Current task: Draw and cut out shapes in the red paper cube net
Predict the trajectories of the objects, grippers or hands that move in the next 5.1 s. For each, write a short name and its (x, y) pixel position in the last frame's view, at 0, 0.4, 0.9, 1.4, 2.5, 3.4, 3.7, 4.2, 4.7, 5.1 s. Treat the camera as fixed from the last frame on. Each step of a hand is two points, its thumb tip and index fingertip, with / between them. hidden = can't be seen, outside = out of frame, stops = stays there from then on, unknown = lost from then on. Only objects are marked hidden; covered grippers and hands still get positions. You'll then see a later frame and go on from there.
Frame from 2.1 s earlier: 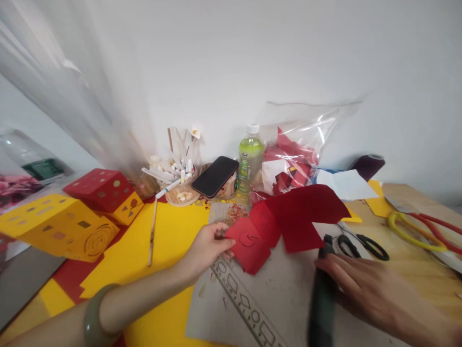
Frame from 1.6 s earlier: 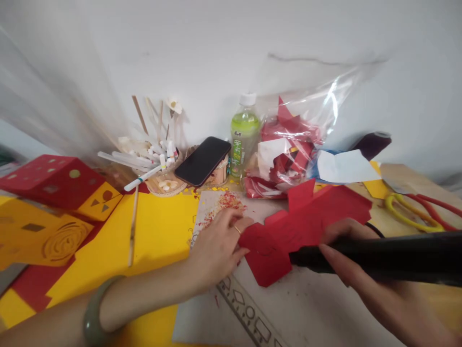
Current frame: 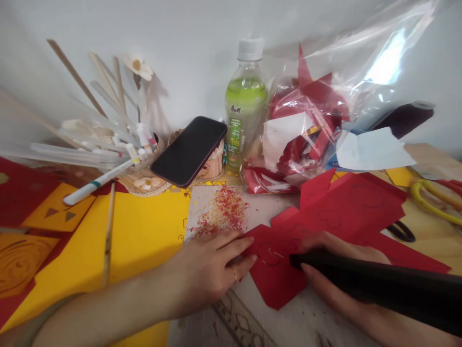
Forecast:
red paper cube net: (336, 222) (331, 219) (319, 221) (313, 218) (312, 219) (324, 219) (331, 216) (330, 222) hidden hidden
dark green utility knife: (369, 284) (363, 287) (318, 302) (299, 291) (298, 298) (352, 294) (371, 277) outside outside (358, 304)
left hand: (240, 264)/(253, 256) (252, 270)/(254, 265) (254, 265)/(253, 269) (250, 269)/(245, 280) (246, 278)/(248, 275) (249, 274)/(253, 271) (254, 272)/(261, 279) (267, 277)/(267, 234) unknown

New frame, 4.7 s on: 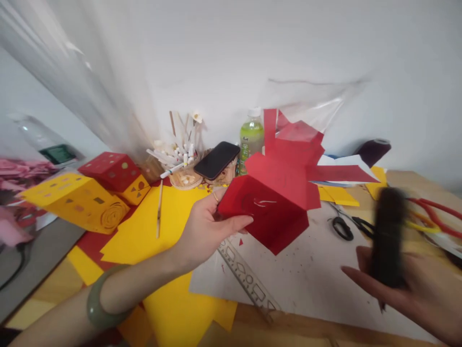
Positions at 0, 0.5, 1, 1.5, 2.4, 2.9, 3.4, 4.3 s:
red paper cube net: (282, 183) (285, 198) (294, 195) (293, 199) (298, 189) (297, 191) (300, 194) (297, 201)
dark green utility knife: (388, 241) (321, 267) (325, 269) (332, 274) stops
black-handled scissors: (346, 223) (346, 223) (346, 223) (346, 223) (365, 236) (359, 243) (347, 260) (336, 258)
left hand: (254, 218)/(246, 207) (272, 232)/(262, 207) (285, 234)/(278, 207) (278, 237)/(275, 214) (283, 237)/(274, 221) (280, 234)/(274, 217) (285, 240)/(285, 222) (289, 247)/(284, 230)
right hand: (341, 269)/(378, 289) (304, 235)/(319, 245) (315, 253)/(295, 238) (411, 241)/(374, 225) (372, 235)/(373, 241) unknown

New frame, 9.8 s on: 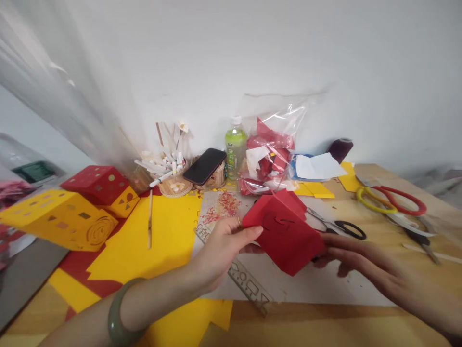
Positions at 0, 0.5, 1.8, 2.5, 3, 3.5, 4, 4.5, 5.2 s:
red paper cube net: (285, 227) (289, 131) (245, 196) (244, 194) (245, 194) (219, 209) (225, 222) (210, 260) (240, 250)
dark green utility knife: hidden (313, 261) (344, 232) (322, 209) (336, 230) (354, 246) (351, 230) (345, 233) (316, 209)
left hand: (268, 228)/(270, 228) (260, 237)/(263, 242) (245, 246)/(259, 241) (244, 244)/(258, 238) (247, 238)/(257, 236) (249, 239)/(252, 247) (248, 213)/(262, 209) (247, 218)/(241, 213) (248, 212)/(253, 213)

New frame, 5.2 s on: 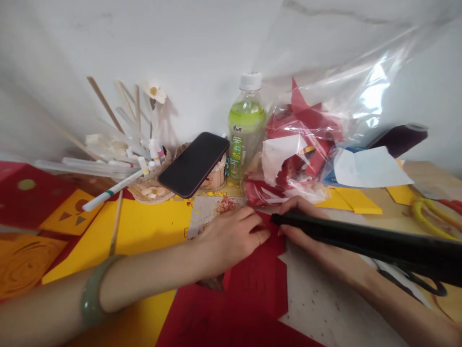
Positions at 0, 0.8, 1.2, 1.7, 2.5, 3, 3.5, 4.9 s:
red paper cube net: (245, 299) (257, 271) (256, 268) (256, 270) (256, 270) (256, 270) (256, 274) (256, 275)
dark green utility knife: (368, 243) (326, 254) (320, 253) (318, 254) (318, 255) (315, 258) (317, 256) (318, 253)
right hand: (284, 222)/(283, 217) (282, 234)/(281, 227) (282, 233)/(278, 226) (283, 234)/(279, 226) (284, 236)/(280, 229) (286, 239)/(278, 231) (285, 237)/(281, 228) (281, 233)/(279, 225)

